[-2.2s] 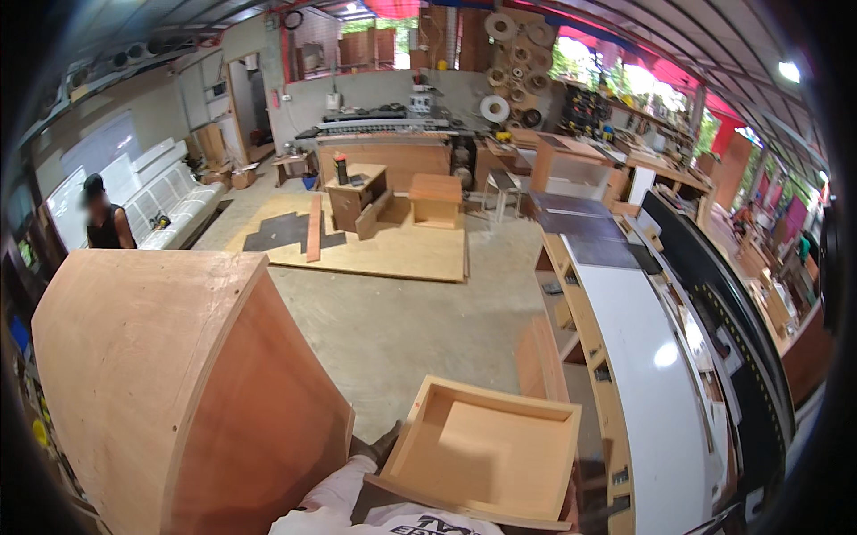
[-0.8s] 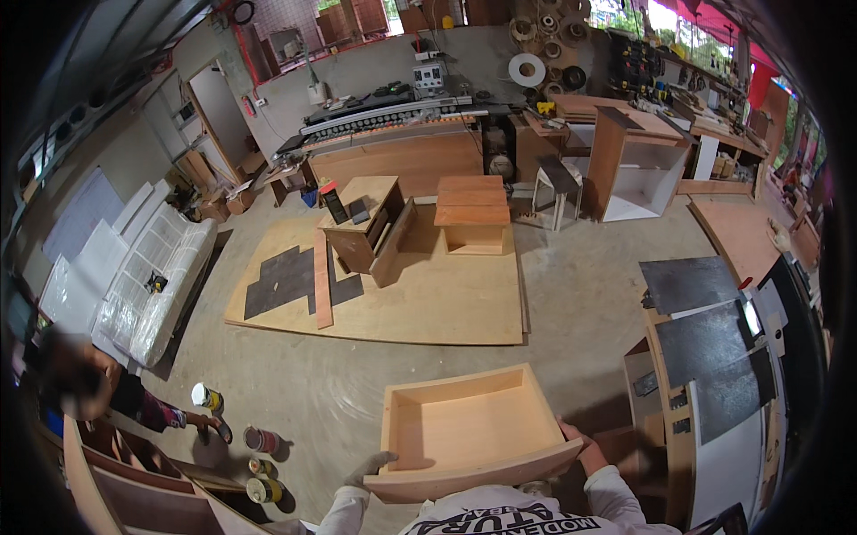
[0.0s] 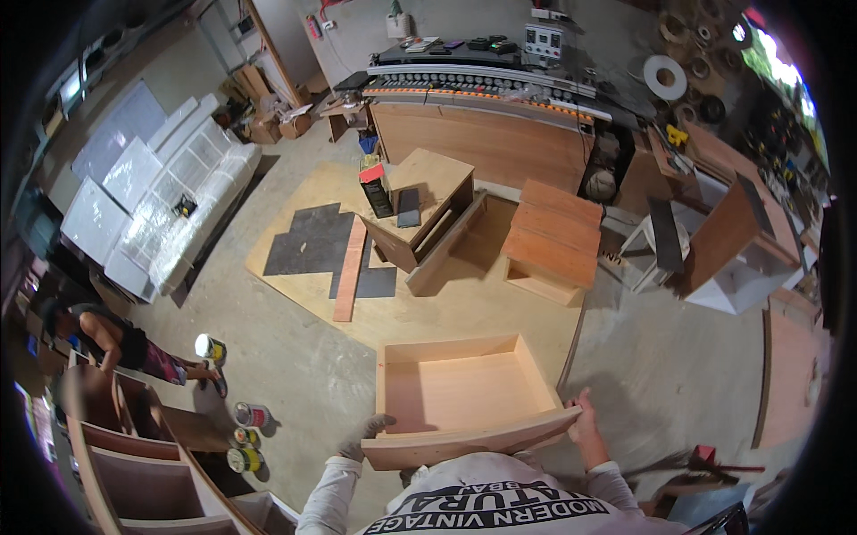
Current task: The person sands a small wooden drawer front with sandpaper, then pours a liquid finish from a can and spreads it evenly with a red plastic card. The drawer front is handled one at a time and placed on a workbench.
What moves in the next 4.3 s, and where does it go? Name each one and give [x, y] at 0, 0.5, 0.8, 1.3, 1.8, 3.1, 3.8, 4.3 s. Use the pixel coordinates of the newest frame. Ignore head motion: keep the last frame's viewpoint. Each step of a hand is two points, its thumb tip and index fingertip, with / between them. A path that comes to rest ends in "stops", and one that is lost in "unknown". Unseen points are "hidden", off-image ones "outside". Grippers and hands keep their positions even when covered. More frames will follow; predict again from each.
wooden drawer with reddish front panel: [466, 408] [443, 256] [462, 187] [459, 146] [462, 166] [443, 143] [426, 142] [435, 148]
left hand: [388, 419]/[395, 416] [384, 272]/[387, 274] [421, 217]/[421, 217] [441, 173]/[441, 175] [425, 182]/[422, 191] [401, 170]/[405, 174] [426, 167]/[429, 174] [427, 214]/[401, 220]
right hand: [587, 387]/[569, 403] [531, 207]/[533, 213] [516, 116]/[522, 112] [464, 97]/[467, 94] [450, 108]/[452, 109] [470, 135]/[470, 140] [431, 122]/[432, 130] [449, 132]/[452, 136]

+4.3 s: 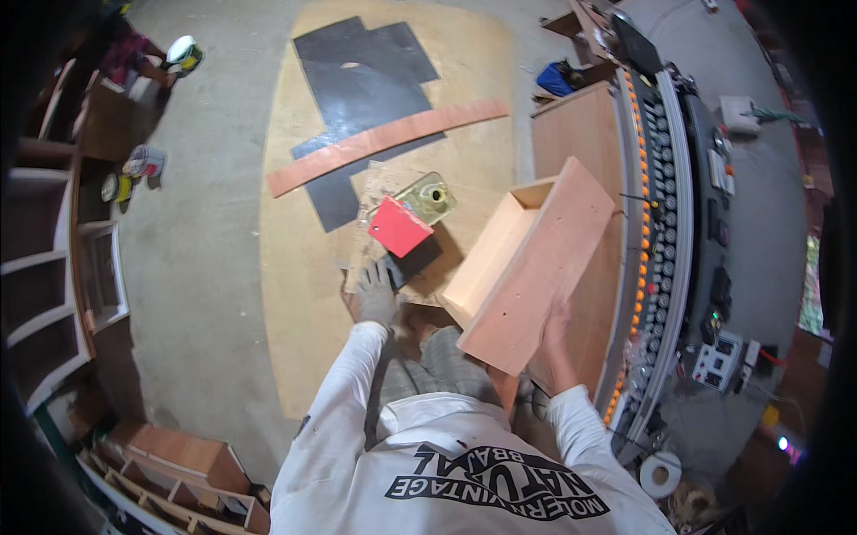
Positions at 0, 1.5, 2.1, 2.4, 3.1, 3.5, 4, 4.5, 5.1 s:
wooden drawer with reddish front panel: [529, 265] [552, 282] [553, 269] [574, 264] [586, 249] [583, 257] [542, 270] stops
dark gray sandpaper block: [402, 267] [556, 355] [534, 354] [534, 339] [563, 266] [569, 238] [504, 376] [541, 381] [444, 351]
left hand: [401, 297]/[378, 262] [470, 329]/[472, 297] [542, 312]/[553, 275] [552, 297]/[559, 265] [554, 300]/[560, 269] [551, 297]/[560, 267] [551, 290]/[560, 258] [484, 325]/[466, 284] [452, 359]/[454, 331]
right hand: [557, 295]/[554, 290] [538, 371]/[558, 355] [533, 352]/[537, 336] [526, 325]/[520, 332] [563, 251]/[558, 242] [568, 230]/[564, 228] [501, 369]/[498, 359] [542, 382]/[552, 370] [467, 349]/[473, 310]

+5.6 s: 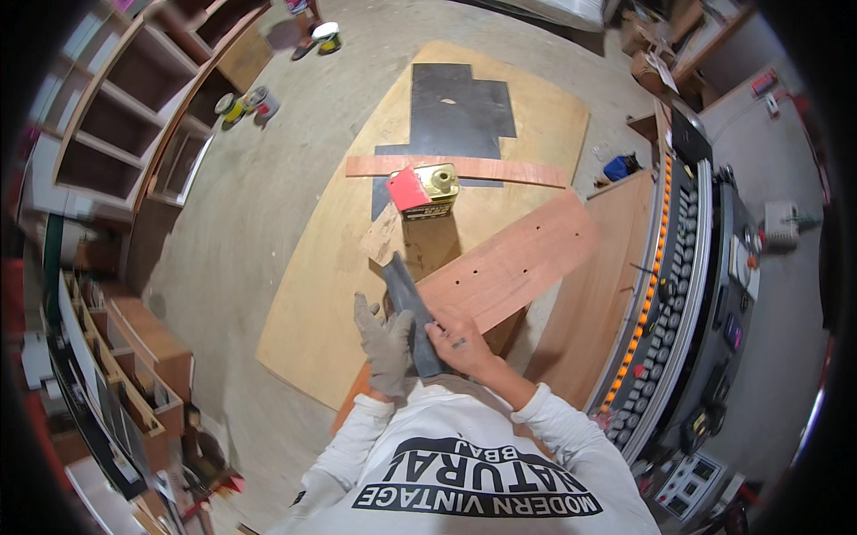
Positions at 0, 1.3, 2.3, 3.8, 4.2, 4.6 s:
dark gray sandpaper block: [412, 316] [429, 324] [440, 272] [385, 297] [435, 277] [411, 292]
left hand: [407, 310]/[375, 291] [442, 327]/[434, 328] [464, 271]/[467, 250] [383, 308]/[382, 301] [438, 285]/[443, 272] [420, 298]/[423, 285]
right hand: [430, 330]/[424, 311] [492, 282]/[487, 255] [490, 285]/[496, 254] [425, 281]/[429, 279] [521, 272]/[536, 246] [527, 267]/[560, 261]

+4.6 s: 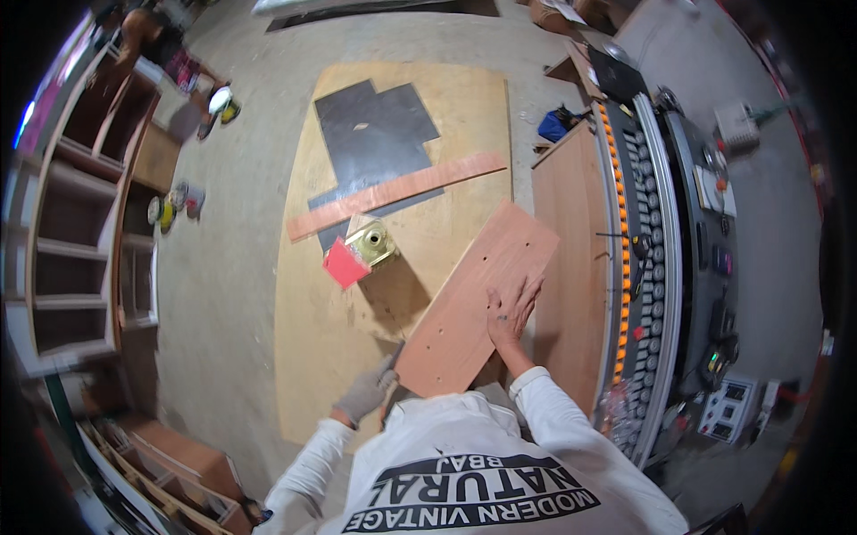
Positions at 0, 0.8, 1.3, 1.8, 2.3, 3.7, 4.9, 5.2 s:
dark gray sandpaper block: [388, 364] [409, 314] [473, 208] [379, 308] [389, 251] [486, 197] [368, 393] [402, 376]
left hand: [398, 368]/[397, 350] [421, 317]/[418, 307] [482, 221]/[479, 227] [378, 292]/[384, 288] [378, 248]/[387, 248] [480, 215]/[481, 216] [389, 407]/[387, 399] [414, 374]/[420, 380]
right hand: [491, 291]/[522, 272] [476, 292]/[506, 274] [477, 292]/[507, 272] [482, 287]/[510, 269] [485, 287]/[512, 270] [482, 288]/[510, 271] [489, 275]/[513, 258] [487, 273]/[510, 254]

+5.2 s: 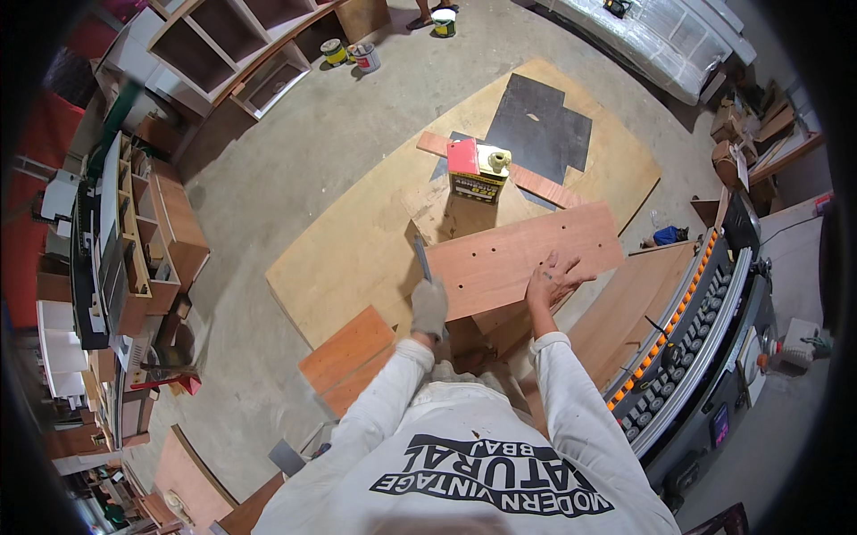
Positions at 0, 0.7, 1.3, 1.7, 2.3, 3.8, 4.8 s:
wooden drawer with reddish front panel: [522, 259] [524, 259] [550, 261] [536, 257] [532, 250] [539, 255] [528, 255]
dark gray sandpaper block: [426, 270] [427, 318] [524, 317] [507, 334] [460, 337] [549, 298] [614, 249]
left hand: [437, 275]/[434, 289] [428, 315]/[426, 319] [514, 311]/[505, 289] [482, 295]/[510, 271] [521, 286]/[543, 267] [526, 256]/[528, 222] [557, 244]/[547, 216]
right hand: [555, 251]/[579, 257] [548, 252]/[575, 256] [535, 339]/[527, 324] [504, 344]/[508, 336] [446, 327]/[454, 327] [551, 292]/[550, 291] [611, 266]/[613, 264]

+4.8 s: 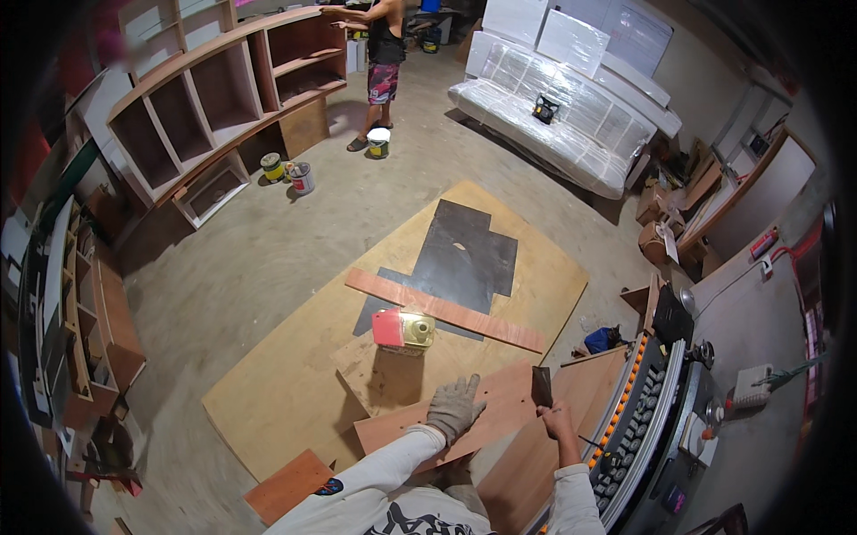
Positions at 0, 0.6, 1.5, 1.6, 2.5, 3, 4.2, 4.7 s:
wooden drawer with reddish front panel: [455, 417] [459, 408] [457, 404] stops
dark gray sandpaper block: [541, 391] [520, 380] [515, 368] [495, 343] [519, 343] [506, 357] [512, 355] [502, 351]
left hand: [482, 405]/[471, 379] [473, 380]/[447, 371] [508, 381]/[485, 356] [506, 382]/[484, 357] [508, 378]/[484, 354] [507, 378]/[484, 354] [507, 385]/[487, 358] [506, 387]/[485, 361]
right hand: [538, 407]/[541, 403] [527, 394]/[528, 392] [516, 377]/[511, 367] [504, 359]/[500, 348] [525, 357]/[523, 351] [514, 375]/[508, 363] [520, 361]/[515, 354] [508, 362]/[505, 361]

